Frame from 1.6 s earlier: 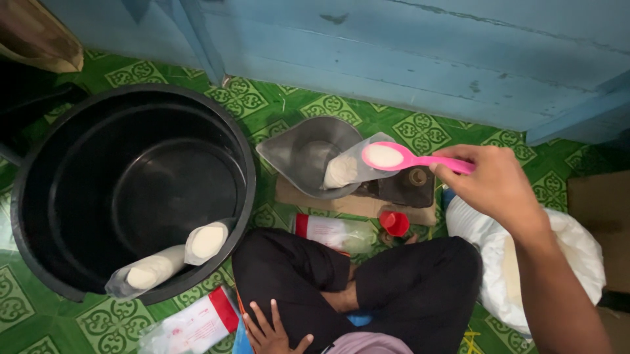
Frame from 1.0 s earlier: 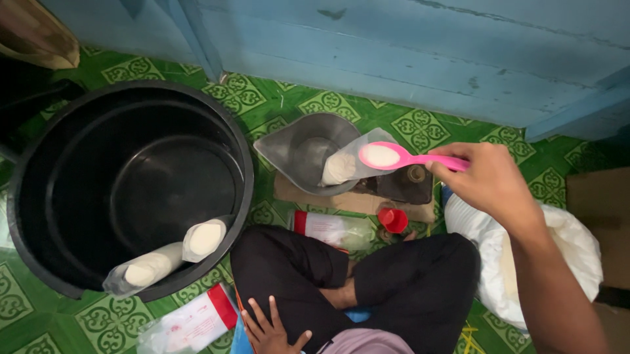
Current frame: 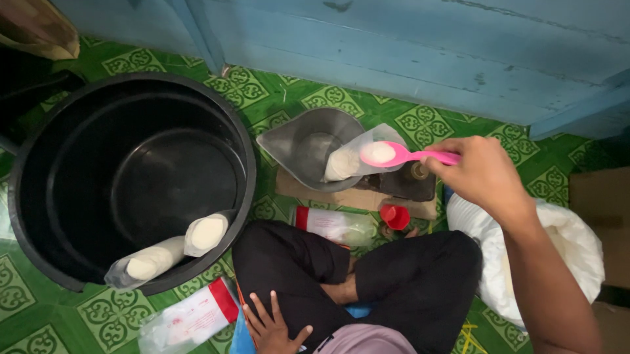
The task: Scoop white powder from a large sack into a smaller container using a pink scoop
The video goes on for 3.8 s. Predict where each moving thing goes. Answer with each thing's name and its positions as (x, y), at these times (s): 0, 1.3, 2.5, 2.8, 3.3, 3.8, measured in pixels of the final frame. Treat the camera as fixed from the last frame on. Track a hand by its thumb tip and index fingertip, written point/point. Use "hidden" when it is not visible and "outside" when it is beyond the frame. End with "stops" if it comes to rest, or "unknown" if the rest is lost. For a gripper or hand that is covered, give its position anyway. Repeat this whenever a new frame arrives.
pink plastic scoop: (406, 155) (391, 155) (383, 155) (381, 157) (391, 159) (419, 156)
right hand: (433, 162)/(426, 155) (412, 165)/(410, 153) (404, 166)/(401, 150) (401, 166)/(400, 151) (412, 174)/(405, 153) (439, 173)/(437, 155)

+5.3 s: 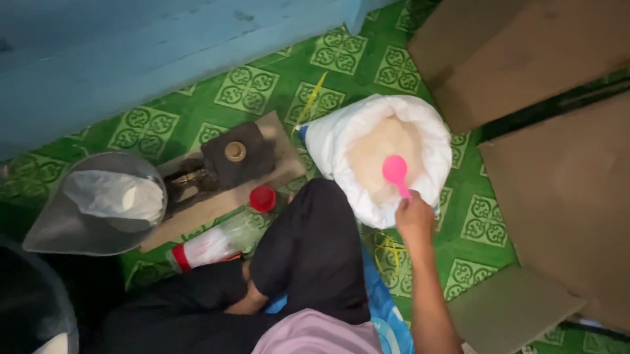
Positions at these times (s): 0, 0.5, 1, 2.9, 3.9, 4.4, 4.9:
pink plastic scoop: (399, 178) (381, 161) (388, 162) (388, 162) (384, 156) (392, 159) (389, 162)
right hand: (405, 197)/(408, 195) (382, 177)/(380, 183) (353, 196)/(371, 172) (287, 320)/(302, 311) (386, 176)/(386, 171) (401, 179)/(389, 184) (398, 179)/(389, 185)

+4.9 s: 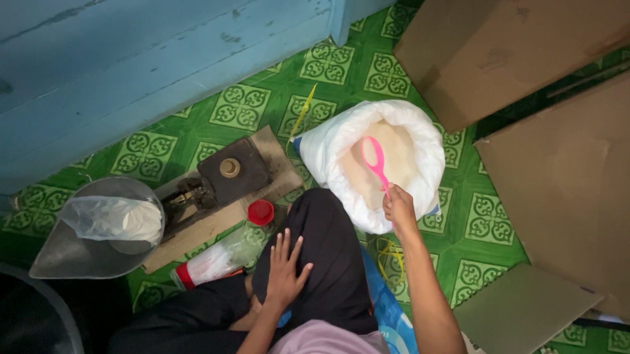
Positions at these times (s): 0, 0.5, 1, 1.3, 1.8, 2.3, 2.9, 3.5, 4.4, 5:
pink plastic scoop: (378, 168) (377, 165) (346, 158) (271, 179) (126, 225) (83, 234) (41, 245) (30, 252) stops
left hand: (310, 265)/(301, 237) (247, 280)/(238, 268) (216, 286)/(210, 283) (211, 284)/(209, 285) (204, 285)/(203, 285) (200, 283)/(202, 284) stops
right hand: (390, 184)/(381, 191) (394, 181)/(385, 185) (379, 168)/(377, 159) (312, 180)/(305, 162) (164, 221)/(156, 200) (109, 231)/(121, 209) (60, 240)/(90, 220) (47, 244)/(80, 223) (54, 241)/(87, 219) (48, 242)/(85, 218)

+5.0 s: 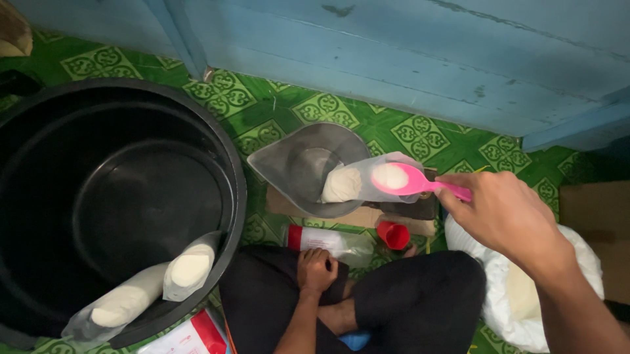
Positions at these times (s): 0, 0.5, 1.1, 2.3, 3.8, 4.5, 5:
pink plastic scoop: (421, 184) (419, 182) (412, 183) (403, 180) (594, 311) (569, 308) (533, 283)
left hand: (330, 258)/(328, 260) (330, 257)/(328, 260) (331, 257)/(329, 260) (331, 257)/(329, 260) (342, 265)/(340, 263) stops
right hand: (440, 189)/(444, 184) (438, 191)/(440, 182) (431, 196)/(429, 179) (424, 200)/(418, 180) (608, 339)/(601, 320) (600, 314)/(594, 330) (549, 284)/(543, 295)

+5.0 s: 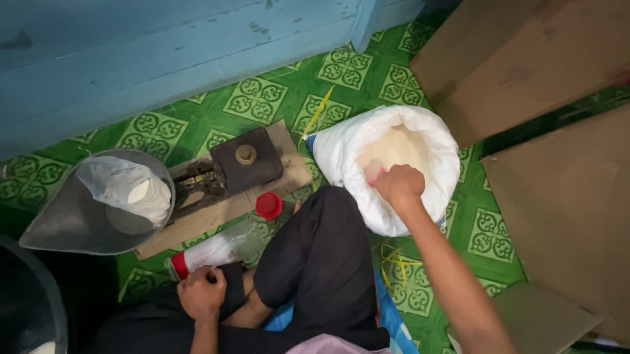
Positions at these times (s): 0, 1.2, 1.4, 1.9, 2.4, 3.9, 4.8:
pink plastic scoop: (377, 178) (394, 187) (400, 188) (405, 188) (408, 186) (399, 184) (317, 175)
left hand: (211, 270)/(211, 271) (213, 271)/(210, 270) (213, 271)/(211, 272) (213, 271)/(211, 271) (213, 272)/(212, 272) (234, 279)/(219, 275) (215, 280)/(213, 281)
right hand: (384, 172)/(393, 182) (403, 205)/(398, 208) (406, 208)/(405, 209) (408, 213)/(408, 208) (410, 211)/(409, 207) (411, 207)/(405, 202) (360, 189)/(358, 170)

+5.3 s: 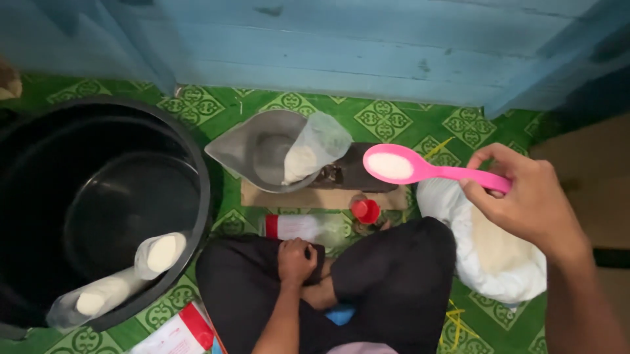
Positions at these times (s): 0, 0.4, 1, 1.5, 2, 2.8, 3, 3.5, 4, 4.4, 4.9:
pink plastic scoop: (428, 170) (386, 142) (352, 127) (335, 125) (335, 128) (333, 133) (331, 133) (329, 130) (325, 127) (325, 132) (331, 141)
right hand: (470, 185)/(473, 177) (418, 151)/(410, 142) (375, 125)/(368, 125) (358, 119)/(355, 122) (355, 119)/(359, 123) (351, 130)/(351, 128) (349, 134)/(347, 128) (347, 130)/(345, 125) (341, 127)/(339, 122) (341, 140)/(337, 127) (358, 152)/(338, 137)

